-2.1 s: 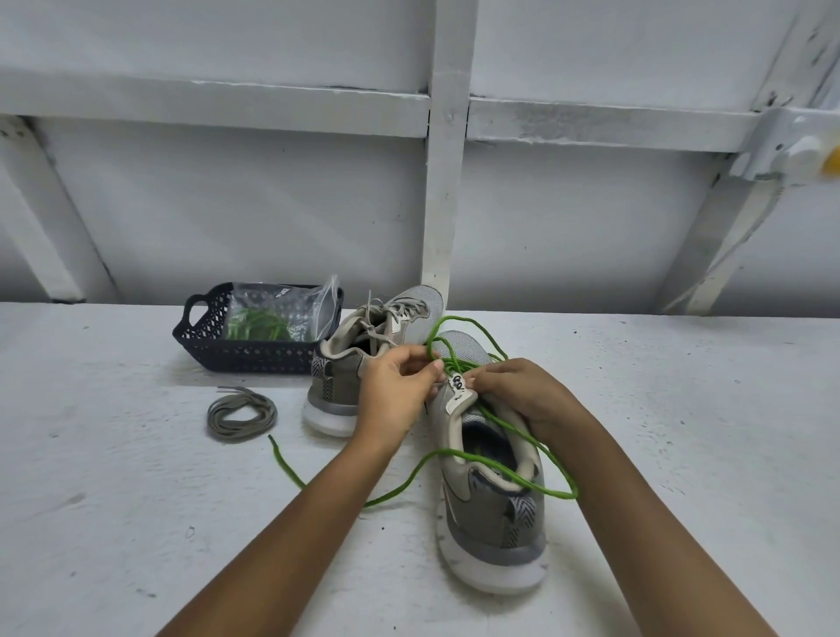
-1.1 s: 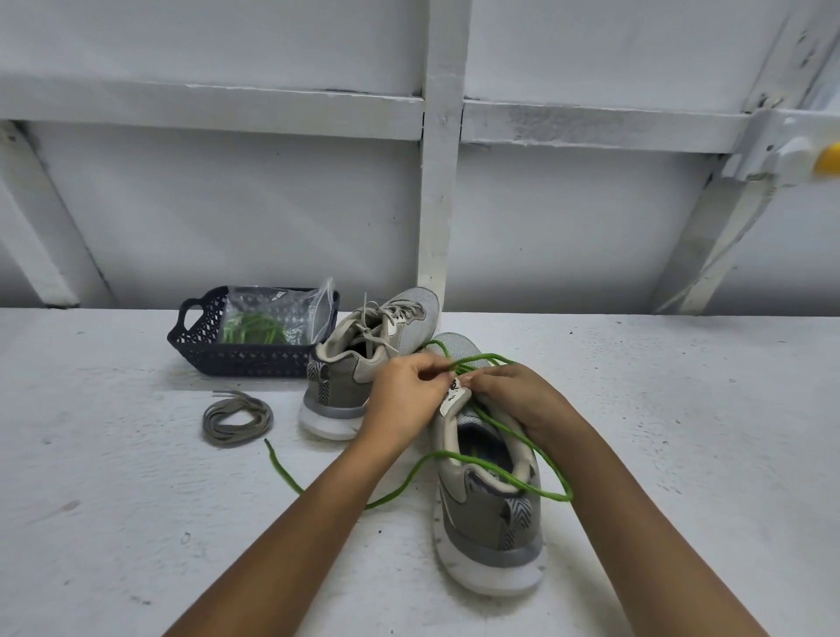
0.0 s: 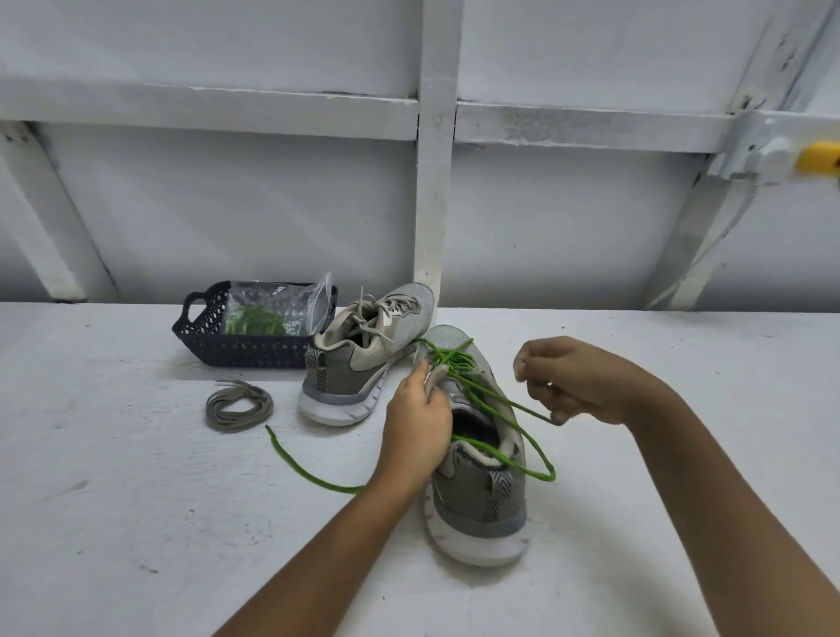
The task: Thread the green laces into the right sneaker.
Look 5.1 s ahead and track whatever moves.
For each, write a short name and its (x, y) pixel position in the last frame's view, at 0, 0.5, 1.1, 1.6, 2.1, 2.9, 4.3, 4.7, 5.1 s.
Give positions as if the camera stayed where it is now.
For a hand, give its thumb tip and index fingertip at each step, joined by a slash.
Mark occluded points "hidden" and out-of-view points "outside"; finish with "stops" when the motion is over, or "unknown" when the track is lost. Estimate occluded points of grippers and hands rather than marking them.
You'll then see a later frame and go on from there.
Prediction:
green shoelace: (482, 397) (475, 392) (465, 383) (450, 362) (473, 397) (474, 396) (480, 357) (482, 368) (479, 355)
left hand: (428, 384)/(422, 350) (430, 387)/(440, 359) (431, 388)/(443, 358) (430, 385)/(441, 358) (432, 383)/(433, 354) (433, 383)/(438, 355) (513, 373)/(499, 375) (406, 262)/(423, 272) (422, 277)/(435, 297)
right hand: (520, 370)/(520, 380) (448, 336)/(477, 348) (446, 309)/(453, 292) (461, 353)/(458, 364) (464, 341)/(472, 356) (469, 361)/(476, 383) (453, 276)/(441, 267) (462, 302)/(438, 317) (458, 317)/(447, 335)

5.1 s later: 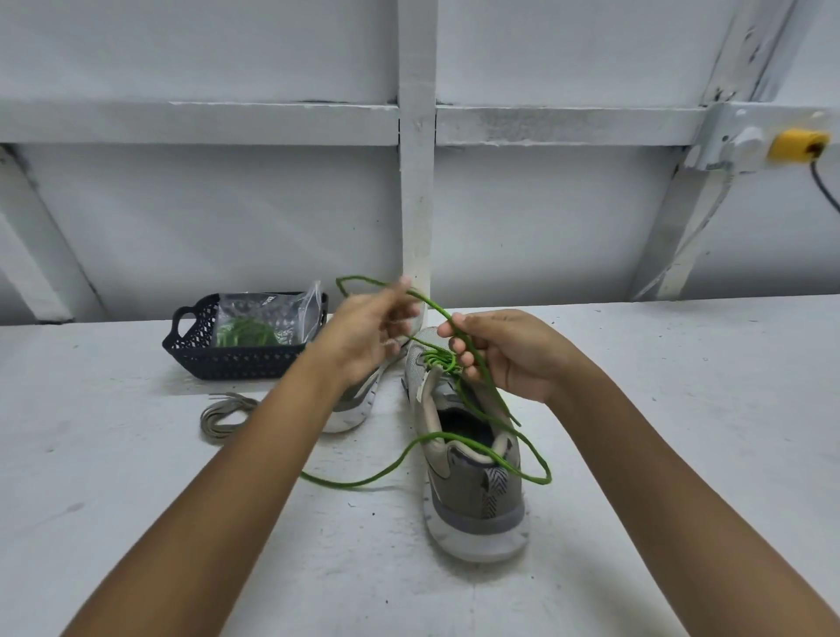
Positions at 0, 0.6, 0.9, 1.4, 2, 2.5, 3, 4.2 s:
green shoelace: (470, 355) (449, 359) (462, 368) (454, 361) (451, 359) (450, 359) (455, 362) (449, 367)
left hand: (410, 280)/(423, 299) (395, 268)/(403, 272) (466, 333)/(446, 379) (458, 379)/(467, 379) (455, 382)/(462, 372) (458, 381)/(467, 372) (453, 378)/(465, 376) (338, 310)/(348, 303)
right hand: (447, 318)/(437, 336) (469, 324)/(462, 343) (488, 330)/(476, 336) (484, 353)/(479, 349) (472, 362)/(469, 357) (468, 367)/(461, 361) (473, 351)/(467, 383) (469, 360)/(471, 387)

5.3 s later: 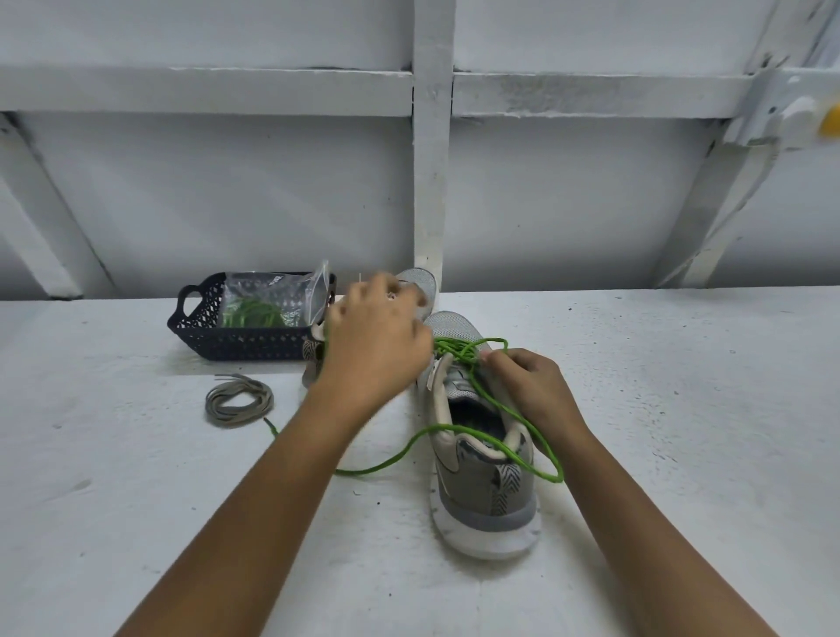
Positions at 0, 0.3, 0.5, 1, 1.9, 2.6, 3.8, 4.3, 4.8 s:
green shoelace: (461, 355) (483, 394) (469, 361) (464, 359) (486, 391) (418, 375) (460, 354) (443, 351) (451, 348)
left hand: (416, 314)/(418, 292) (478, 350)/(469, 345) (459, 336)/(461, 349) (419, 325)/(425, 340) (489, 384)/(494, 380) (437, 269)/(437, 266) (422, 349)/(436, 358) (406, 336)/(417, 331) (427, 342)/(431, 334)
right hand: (481, 349)/(479, 370) (484, 351)/(479, 370) (483, 348)/(478, 368) (482, 351)/(474, 358) (495, 340)/(494, 343) (418, 356)/(411, 363) (517, 240)/(507, 250) (431, 323)/(468, 358) (458, 361)/(449, 375)

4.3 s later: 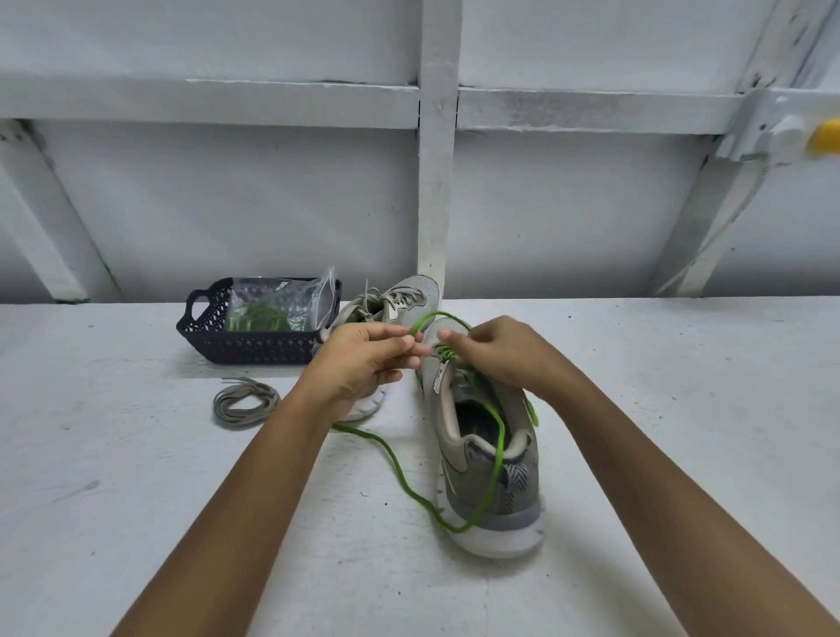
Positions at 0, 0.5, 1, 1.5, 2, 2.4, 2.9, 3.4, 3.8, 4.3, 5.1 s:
green shoelace: (449, 355) (457, 352) (457, 352) (460, 352) (462, 354) (461, 354) (464, 360) (475, 371) (476, 402) (470, 375) (465, 368)
left hand: (414, 340)/(424, 336) (433, 346)/(437, 339) (439, 353)/(440, 346) (444, 353)/(445, 346) (451, 352)/(452, 349) (461, 372)/(461, 358) (446, 377)/(440, 348) (445, 377)/(445, 352) stops
right hand: (438, 328)/(472, 362) (463, 365)/(455, 379) (459, 363)/(454, 377) (460, 364)/(453, 378) (468, 361)/(459, 388) (456, 369)/(454, 377) (484, 341)/(476, 348) (528, 378)/(520, 399) (450, 370)/(453, 365) (519, 354)/(532, 377) (485, 378)/(492, 393)

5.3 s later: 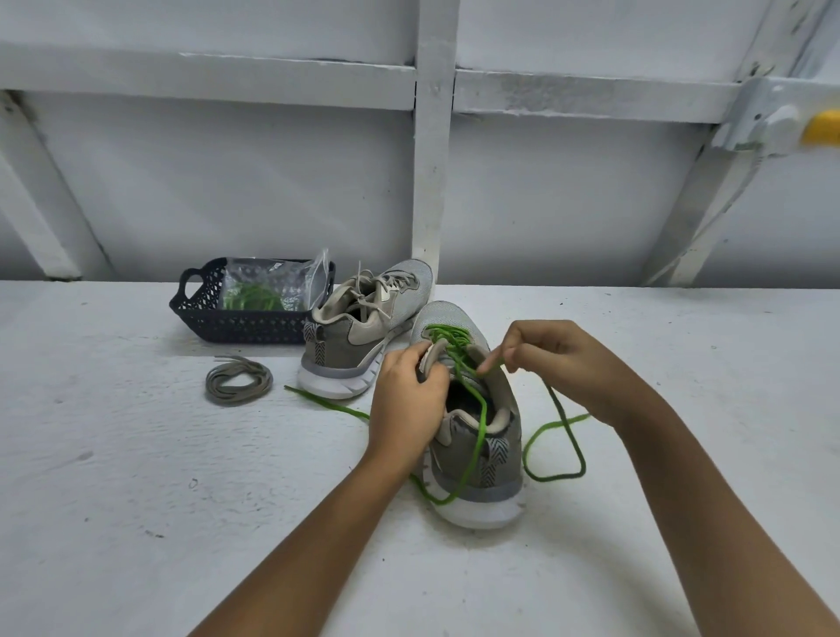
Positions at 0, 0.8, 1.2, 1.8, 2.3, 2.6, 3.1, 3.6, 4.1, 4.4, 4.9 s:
green shoelace: (458, 357) (461, 348) (479, 324) (455, 334) (464, 383) (466, 335) (466, 334) (466, 335) (466, 334) (464, 342) (459, 340)
left hand: (434, 359)/(435, 334) (447, 332)/(434, 320) (489, 336)/(494, 347) (381, 230)/(387, 233) (479, 309)/(451, 348) (482, 339)/(471, 353) (476, 342)/(472, 358) (473, 348)/(477, 346) (468, 352)/(471, 355) (452, 323)/(454, 327) (371, 274)/(353, 239)
right hand: (503, 355)/(506, 376) (513, 271)/(503, 270) (477, 230)/(466, 240) (479, 330)/(456, 331) (500, 304)/(491, 306) (501, 313)/(494, 305) (488, 338)/(486, 321) (486, 338)/(490, 337) (471, 334)/(475, 348) stops

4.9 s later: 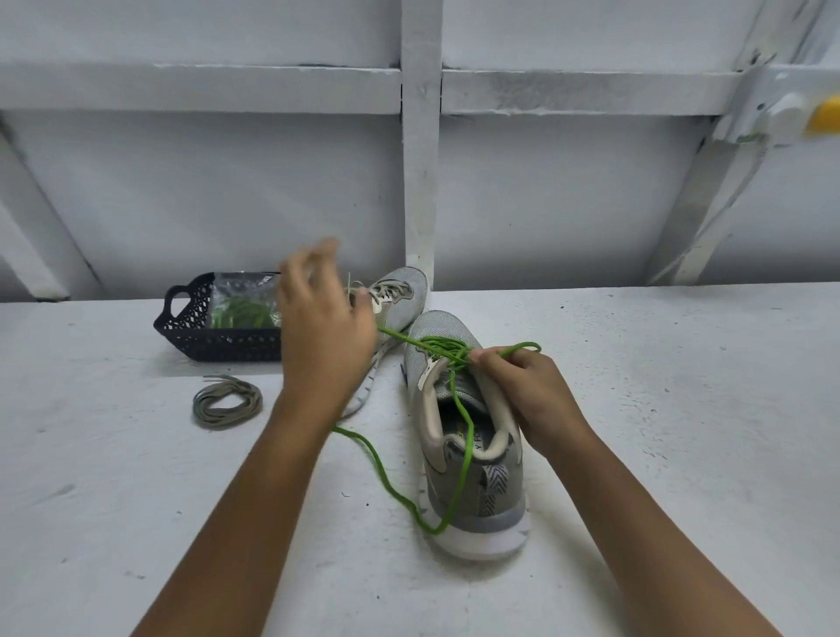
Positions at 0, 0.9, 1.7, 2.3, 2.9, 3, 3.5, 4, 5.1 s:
green shoelace: (453, 355) (451, 354) (447, 358) (456, 403) (431, 360) (403, 354) (441, 350) stops
left hand: (357, 289)/(338, 253) (382, 320)/(382, 282) (394, 336)/(390, 345) (457, 364)/(472, 422) (409, 254)/(446, 273) (419, 249)/(459, 260) (421, 319)/(435, 331) (433, 329)/(441, 342) (422, 353)/(426, 348)
right hand: (470, 352)/(469, 366) (469, 353)/(469, 364) (469, 352)/(469, 365) (485, 371)/(475, 385) (445, 342)/(423, 362) (411, 348)/(402, 378) (475, 267)/(461, 284) (430, 300)/(430, 320) (446, 355)/(446, 371)

